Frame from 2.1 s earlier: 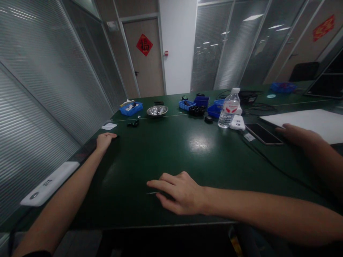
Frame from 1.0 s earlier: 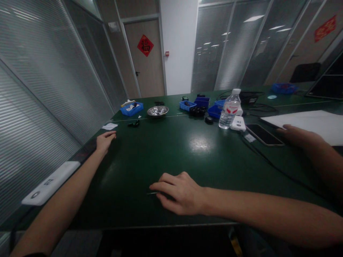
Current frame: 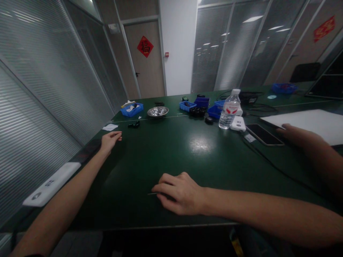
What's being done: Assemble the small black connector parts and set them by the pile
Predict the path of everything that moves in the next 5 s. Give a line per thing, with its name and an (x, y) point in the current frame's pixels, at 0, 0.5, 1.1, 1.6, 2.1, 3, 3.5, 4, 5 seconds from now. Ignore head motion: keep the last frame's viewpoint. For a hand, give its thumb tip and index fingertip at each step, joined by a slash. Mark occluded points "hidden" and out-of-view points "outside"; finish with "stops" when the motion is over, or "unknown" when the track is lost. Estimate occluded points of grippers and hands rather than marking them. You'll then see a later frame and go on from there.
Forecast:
thin metal pin tool: (153, 193) (159, 173) (165, 168) (165, 169) (166, 168) (167, 166) hidden hidden (171, 167)
small black connector: (121, 136) (162, 166) (160, 168) (161, 169) (163, 171) (154, 157) (156, 160) stops
left hand: (122, 134)/(122, 132) (159, 167)/(164, 162) (157, 169)/(163, 164) (159, 169)/(164, 166) (162, 171)/(166, 170) (156, 160)/(160, 154) (157, 163)/(160, 160) (159, 169)/(164, 164) (152, 160)/(155, 156)
right hand: (161, 199)/(154, 191) (168, 179)/(161, 173) (171, 173)/(169, 170) (171, 174)/(169, 170) (171, 176)/(164, 169) (174, 171)/(168, 165) (175, 173)/(165, 166) (174, 172)/(164, 163) (175, 170)/(169, 163)

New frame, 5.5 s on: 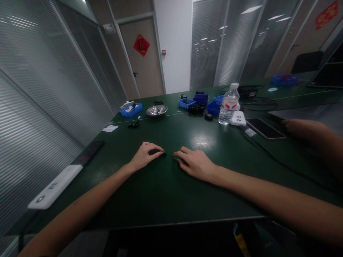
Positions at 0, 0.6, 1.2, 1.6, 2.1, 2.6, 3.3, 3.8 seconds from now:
small black connector: (163, 154) (150, 144) (119, 137) (119, 138) hidden hidden hidden hidden
left hand: (161, 154)/(163, 151) (148, 144)/(150, 142) (118, 138)/(117, 138) (115, 139)/(117, 136) (120, 138)/(121, 137) stops

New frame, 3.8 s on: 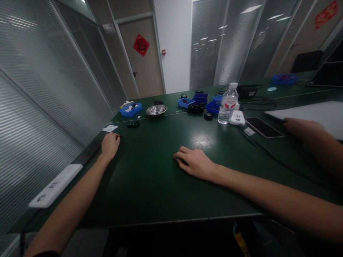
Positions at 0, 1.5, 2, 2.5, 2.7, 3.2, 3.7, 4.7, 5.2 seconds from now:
small black connector: (120, 136) (123, 136) (156, 145) (163, 152) (160, 143) (158, 144) (159, 144) (158, 147) (157, 147)
left hand: (119, 138)/(120, 137) (122, 138)/(123, 137) (151, 150)/(157, 144) (157, 155)/(165, 150) (155, 145)/(161, 140) (155, 144)/(159, 141) (155, 147)/(159, 141) (157, 151)/(160, 145) (155, 149)/(158, 144)

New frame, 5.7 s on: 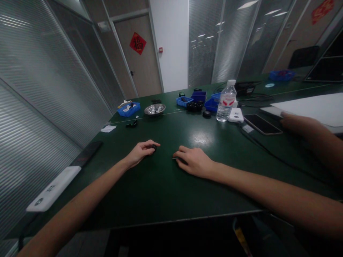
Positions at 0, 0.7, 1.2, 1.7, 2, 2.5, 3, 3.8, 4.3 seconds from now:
small black connector: (154, 148) (157, 151) (158, 152) (165, 156) (168, 160) stops
left hand: (154, 151)/(159, 146) (157, 154)/(159, 149) (156, 154)/(158, 149) (162, 158)/(164, 153) (166, 164)/(168, 160) (166, 165)/(167, 160) (167, 164)/(169, 161) stops

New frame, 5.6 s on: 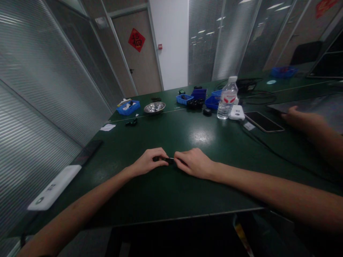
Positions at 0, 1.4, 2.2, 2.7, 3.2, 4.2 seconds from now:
small black connector: (168, 161) (164, 153) (164, 153) (165, 153) (141, 138) (114, 137)
left hand: (168, 165)/(169, 162) (159, 168)/(163, 163) (159, 159)/(160, 156) (162, 155)/(164, 152) (141, 139)/(140, 138) (112, 137)/(110, 138)

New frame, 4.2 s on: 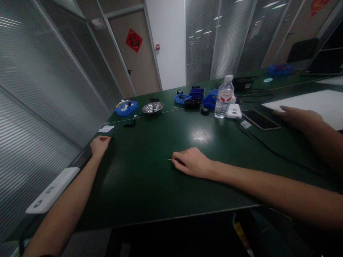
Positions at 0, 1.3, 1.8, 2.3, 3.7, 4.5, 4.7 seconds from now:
small black connector: hidden hidden (111, 138) (112, 138) (137, 138) (166, 157) (166, 157)
left hand: (110, 138)/(108, 139) (113, 139)/(112, 138) (111, 137)/(111, 139) (112, 138)/(111, 140) (136, 141)/(138, 138) (159, 160)/(167, 156) (160, 160)/(166, 156)

